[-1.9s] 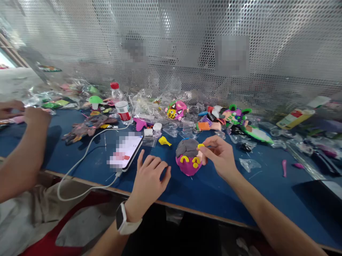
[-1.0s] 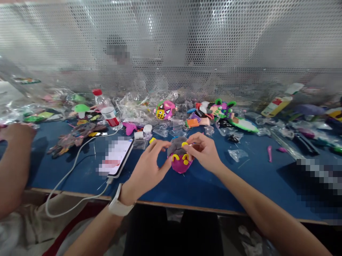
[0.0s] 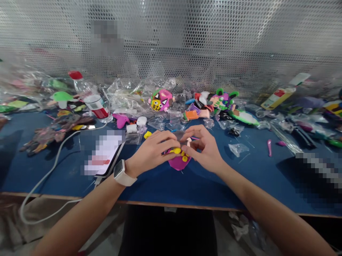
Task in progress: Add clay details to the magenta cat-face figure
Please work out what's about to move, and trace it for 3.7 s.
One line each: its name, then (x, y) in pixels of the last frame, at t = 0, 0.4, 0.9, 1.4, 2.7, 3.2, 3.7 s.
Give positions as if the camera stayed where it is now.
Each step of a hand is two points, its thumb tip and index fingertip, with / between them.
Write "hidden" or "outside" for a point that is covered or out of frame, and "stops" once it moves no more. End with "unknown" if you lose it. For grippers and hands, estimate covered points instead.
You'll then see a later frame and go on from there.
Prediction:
small yellow clay piece: (176, 151) (173, 159) stops
left hand: (180, 153)/(179, 150) (173, 160)/(177, 159) (175, 160)/(178, 160) (176, 161)/(175, 160) (172, 158)/(171, 155) (118, 147)/(102, 129) (125, 142)/(116, 126)
right hand: (182, 147)/(187, 134) (182, 148)/(183, 141) (182, 151)/(181, 145) (182, 151)/(181, 146) (178, 159)/(176, 162) (178, 158)/(175, 159) (178, 157)/(174, 155)

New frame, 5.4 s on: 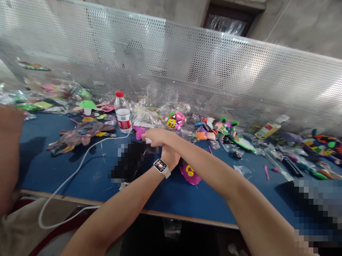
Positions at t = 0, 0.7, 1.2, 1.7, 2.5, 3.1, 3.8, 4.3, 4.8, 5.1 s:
white clay lump in clear wrapper: (148, 141) (197, 134) (202, 140) (203, 139) (204, 140) (201, 139) (203, 140) (203, 142) (203, 145) (203, 146)
left hand: (178, 147)/(180, 142) (177, 142)/(178, 141) (192, 143)/(200, 135) (204, 153)/(200, 151) (200, 149)/(199, 154) (198, 147)/(197, 152) (200, 149)/(197, 155) (199, 151)/(197, 157) stops
right hand: (152, 144)/(144, 142) (201, 138)/(203, 133) (205, 144)/(201, 144) (206, 144)/(204, 147) (201, 152)/(202, 154) (202, 150)/(200, 153) (202, 152)/(203, 155) (203, 152)/(208, 159) (203, 154)/(208, 161) (203, 155)/(208, 161)

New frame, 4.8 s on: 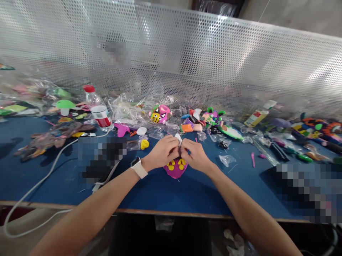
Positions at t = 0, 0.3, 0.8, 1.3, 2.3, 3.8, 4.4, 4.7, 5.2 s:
white clay lump in clear wrapper: (178, 139) (179, 140) (179, 138) (179, 138) (178, 148) (177, 144) (174, 148) (167, 135) (173, 131)
left hand: (178, 146)/(174, 154) (178, 147)/(173, 154) (180, 150)/(177, 154) (184, 150)/(180, 157) (181, 154)/(181, 139) (173, 140)/(176, 150) (171, 139)/(169, 148) (155, 127)/(161, 134) (162, 128)/(170, 128)
right hand: (181, 148)/(186, 155) (182, 149)/(187, 155) (183, 149)/(186, 156) (183, 149)/(186, 155) (188, 145)/(191, 156) (185, 152)/(174, 144) (178, 151)/(174, 150) (198, 129)/(196, 137) (190, 137)/(189, 130)

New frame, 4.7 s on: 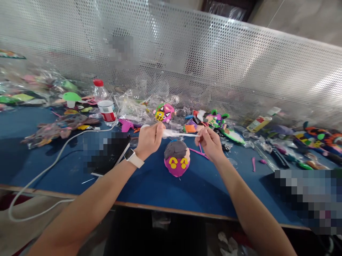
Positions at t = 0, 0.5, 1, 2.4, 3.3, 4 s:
white clay lump in clear wrapper: (172, 133) (178, 129) (182, 137) (177, 137) (178, 138) (163, 127)
left hand: (162, 124)/(166, 131) (168, 126)/(175, 126) (175, 134)/(180, 132) (178, 137)/(181, 136) (180, 137)/(181, 139) (171, 128)/(169, 130)
right hand: (203, 129)/(200, 137) (195, 136)/(194, 130) (195, 134)/(192, 142) (186, 141)/(184, 141) (187, 141)/(183, 142) (202, 130)/(197, 131)

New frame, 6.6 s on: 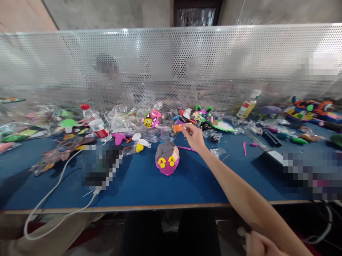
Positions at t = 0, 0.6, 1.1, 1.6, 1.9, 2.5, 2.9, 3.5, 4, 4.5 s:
small white clay piece: (183, 128) (182, 128) (172, 134) (168, 144) (169, 144) (181, 133) (174, 138) (172, 140) (173, 139) (169, 139)
right hand: (181, 128)/(181, 129) (180, 130)/(180, 127) (171, 137)/(171, 136) (165, 147)/(170, 146) (165, 147)/(171, 144) (181, 129)/(182, 135) (171, 140)/(171, 137) (171, 140)/(171, 141) (172, 139)/(169, 138) (171, 141)/(167, 139)

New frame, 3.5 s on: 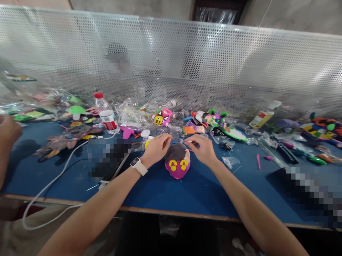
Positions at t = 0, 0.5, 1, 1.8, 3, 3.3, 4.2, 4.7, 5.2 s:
small white clay piece: (186, 142) (187, 141) (184, 141) (179, 144) (180, 146) (180, 146) (194, 137) (192, 136) (190, 139)
left hand: (170, 139)/(173, 140) (170, 139)/(173, 141) (171, 139)/(173, 141) (179, 146)/(181, 142) (178, 143)/(177, 142) (178, 145)/(178, 144) (175, 143)/(178, 143) stops
right hand: (185, 142)/(184, 143) (187, 141)/(183, 138) (186, 143)/(181, 140) (183, 146)/(180, 146) (182, 147)/(182, 141) (181, 146)/(184, 141) (195, 133)/(189, 134) (194, 137)/(188, 134) (193, 140)/(187, 137)

